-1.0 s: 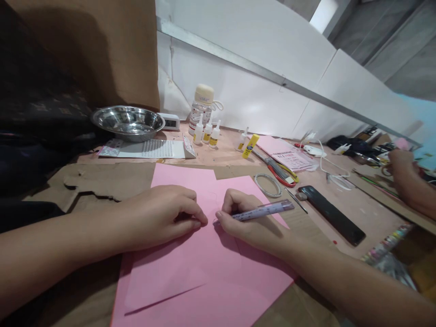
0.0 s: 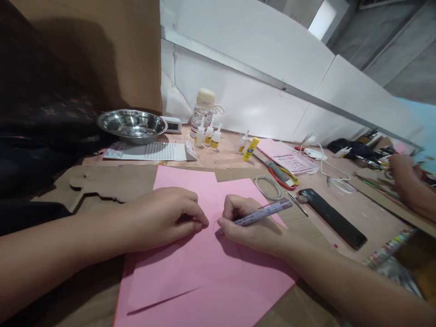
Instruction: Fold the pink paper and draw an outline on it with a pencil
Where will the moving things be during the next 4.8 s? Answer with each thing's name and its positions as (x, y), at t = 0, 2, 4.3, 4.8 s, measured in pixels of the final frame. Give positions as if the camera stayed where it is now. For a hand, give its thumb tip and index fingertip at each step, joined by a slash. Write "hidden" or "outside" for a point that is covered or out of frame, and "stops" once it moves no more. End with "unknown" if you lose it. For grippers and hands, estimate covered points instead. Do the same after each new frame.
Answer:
purple mechanical pencil: (255, 217) (258, 214) (263, 212) (258, 212)
folded pink paper sheet: (177, 252) (194, 261) (202, 263) (202, 263)
left hand: (194, 223)/(207, 230) (185, 242)/(191, 253) (193, 258)/(198, 263) (177, 268)/(197, 262)
right hand: (216, 225)/(229, 224) (217, 225)/(234, 226) (228, 223)/(239, 216) (220, 223)/(237, 218)

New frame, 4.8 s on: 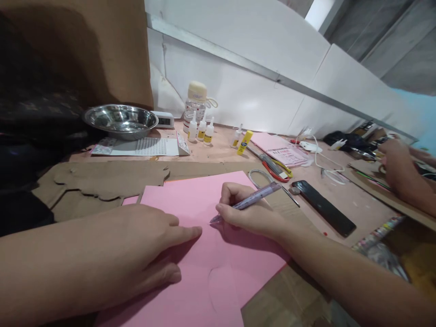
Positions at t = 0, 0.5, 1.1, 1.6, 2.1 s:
left hand: (166, 259)/(187, 253) (169, 260)/(181, 258) (168, 263)/(176, 259) (168, 262)/(180, 257) unknown

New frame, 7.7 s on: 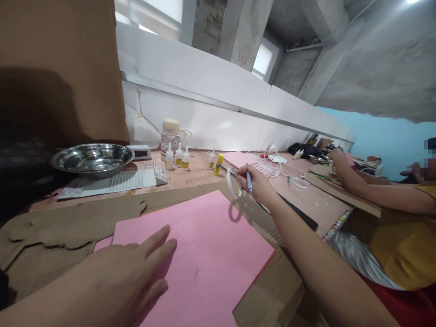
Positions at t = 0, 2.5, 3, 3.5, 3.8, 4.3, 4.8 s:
purple mechanical pencil: (249, 183) (244, 180) (268, 201) (259, 198) (257, 193) (216, 203) (203, 233)
thin white tape roll: (234, 184) (212, 180) stops
small gray eraser: hidden hidden hidden hidden hidden (197, 202) (186, 229)
right hand: (234, 178)/(236, 177) (229, 178)/(235, 178) (264, 199)/(263, 195) (258, 205)/(258, 201) (258, 197)/(257, 194) (198, 202)/(202, 197) (190, 235)/(184, 232)

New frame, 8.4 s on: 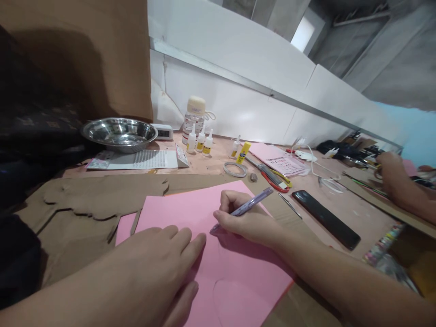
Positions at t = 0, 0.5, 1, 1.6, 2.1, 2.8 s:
right hand: (203, 221)/(226, 216) (204, 221)/(226, 216) (203, 220)/(225, 215) (206, 211)/(226, 212) (210, 205)/(226, 210) (213, 201)/(227, 208)

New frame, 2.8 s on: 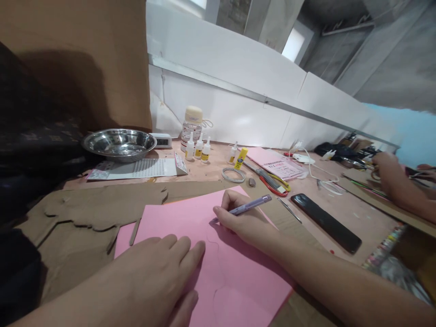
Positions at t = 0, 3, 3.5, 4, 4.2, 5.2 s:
purple mechanical pencil: (243, 209) (272, 186) (280, 182) (272, 184) (275, 176) hidden
folded pink paper sheet: (205, 260) (202, 246) (205, 245) (207, 244) (209, 243) (212, 250)
left hand: (187, 278)/(201, 255) (202, 303)/(225, 282) unknown
right hand: (211, 208)/(225, 215) (239, 175)/(239, 183) (250, 170)/(249, 178) (248, 174)/(244, 179) (255, 165)/(247, 168) unknown

